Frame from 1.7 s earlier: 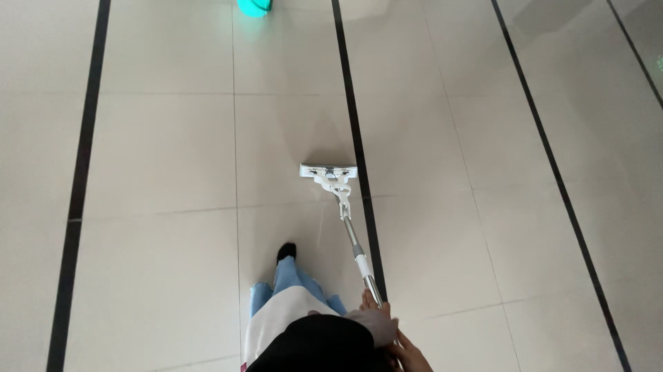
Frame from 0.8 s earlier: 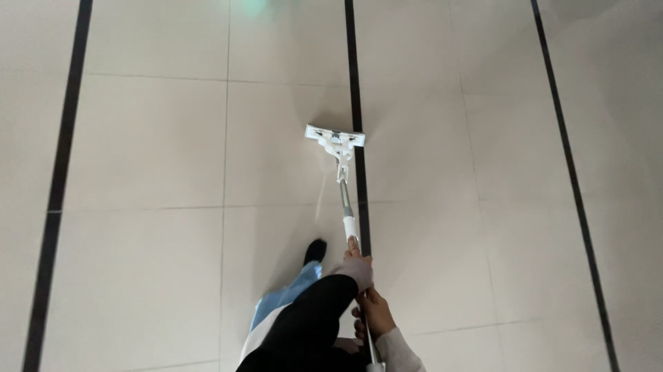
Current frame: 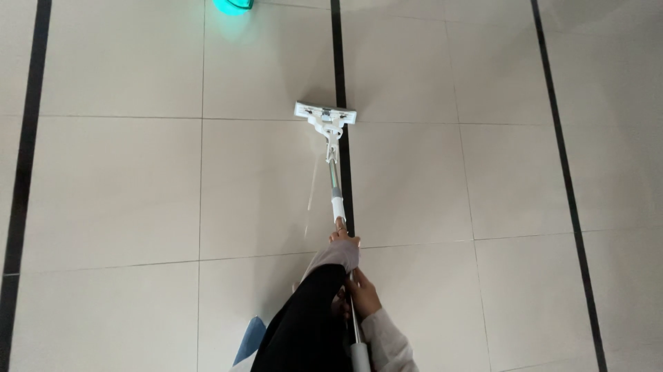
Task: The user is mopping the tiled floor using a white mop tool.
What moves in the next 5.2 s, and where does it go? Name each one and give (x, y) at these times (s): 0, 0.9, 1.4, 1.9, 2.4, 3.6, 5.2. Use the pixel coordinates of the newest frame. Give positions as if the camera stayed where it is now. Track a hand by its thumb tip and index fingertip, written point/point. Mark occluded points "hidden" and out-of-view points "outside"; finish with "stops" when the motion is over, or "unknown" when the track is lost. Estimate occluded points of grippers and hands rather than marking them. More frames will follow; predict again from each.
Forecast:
white mop with metal handle: (336, 189) (336, 204) (340, 201) (341, 200) (340, 188) (342, 180) (340, 195)
left hand: (356, 240)/(335, 217) (350, 265)/(349, 251) (354, 256)/(349, 243) (359, 250)/(354, 236) (358, 260)/(351, 248) (359, 247)/(351, 237) (361, 282)/(360, 274)

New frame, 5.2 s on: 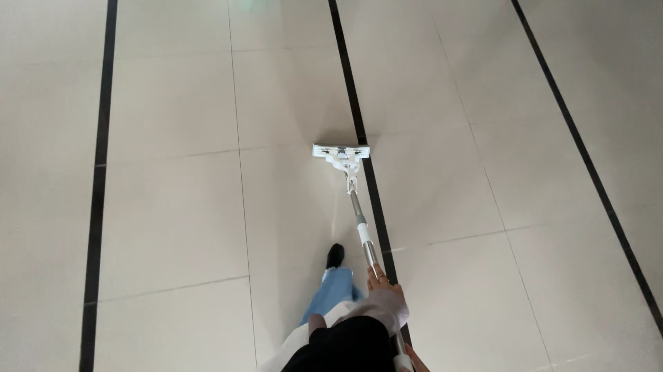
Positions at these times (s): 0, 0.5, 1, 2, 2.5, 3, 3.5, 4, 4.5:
white mop with metal handle: (359, 217) (358, 220) (351, 217) (364, 230) (360, 227) (358, 220) (359, 212) (374, 238) (369, 223)
left hand: (394, 305)/(390, 296) (393, 315)/(393, 300) (379, 287)/(376, 273) (408, 329)/(408, 308) (406, 328)/(412, 300) (399, 311)/(400, 296) (397, 303)/(398, 287) (411, 316)/(406, 304) (411, 307)/(408, 297)

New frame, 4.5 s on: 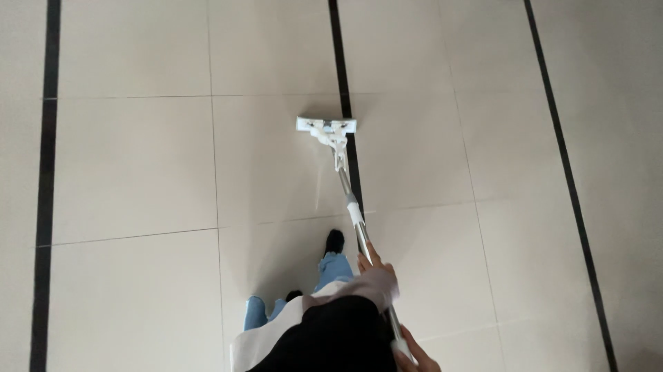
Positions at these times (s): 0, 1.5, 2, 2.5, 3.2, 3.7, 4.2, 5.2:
white mop with metal handle: (350, 196) (344, 194) (340, 193) (335, 194) (339, 176) (340, 182) (340, 185) (343, 179)
left hand: (385, 283)/(383, 272) (373, 285)/(371, 279) (380, 292)/(376, 280) (369, 292)/(370, 278) (359, 246)/(354, 235) (357, 257)/(352, 243) (368, 254)/(361, 245) (359, 247)/(361, 238)

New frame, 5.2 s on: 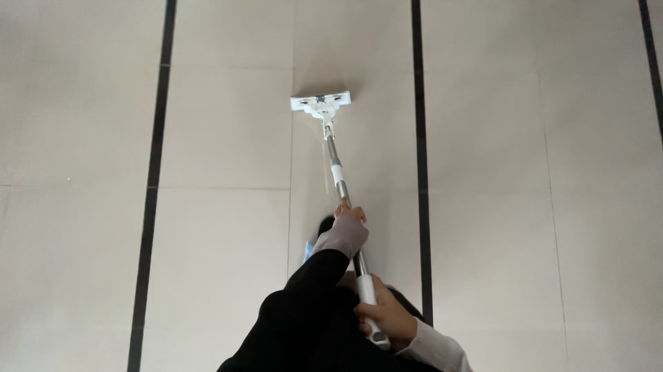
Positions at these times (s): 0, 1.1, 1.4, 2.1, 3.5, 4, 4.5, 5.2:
white mop with metal handle: (335, 160) (332, 174) (337, 175) (333, 164) (333, 154) (333, 158) stops
left hand: (361, 230)/(364, 220) (351, 243)/(349, 234) (360, 241)/(357, 227) (359, 237)/(359, 227) (356, 222)/(352, 213) (371, 227)/(359, 215) (361, 233)/(363, 221) (369, 228)/(365, 223)
right hand: (357, 310)/(359, 273) (358, 336)/(366, 293) (371, 336)/(383, 295) (378, 318)/(387, 278) (355, 304)/(367, 272) (370, 312)/(382, 276) unknown

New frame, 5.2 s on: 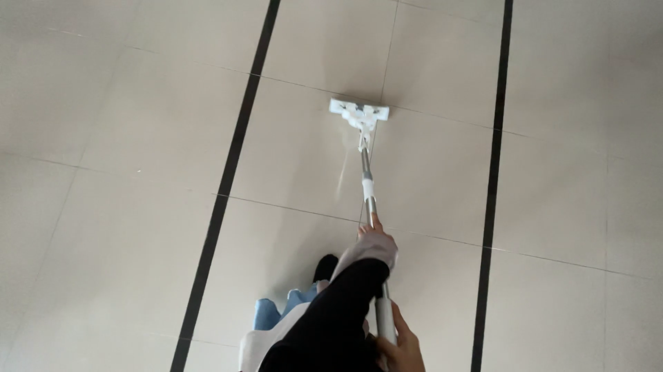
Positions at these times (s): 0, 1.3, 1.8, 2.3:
left hand: (384, 244)/(379, 238) (381, 237)/(371, 219) (386, 242)/(374, 225) (373, 240)/(369, 234)

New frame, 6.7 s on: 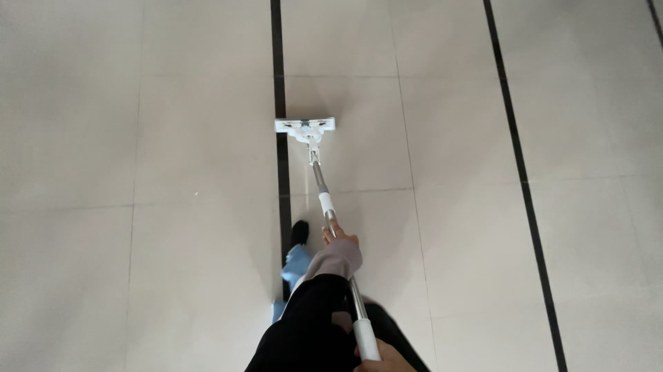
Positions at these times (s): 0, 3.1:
white mop with metal handle: (322, 187) (302, 157)
left hand: (347, 251)/(344, 244) (320, 223)/(312, 206)

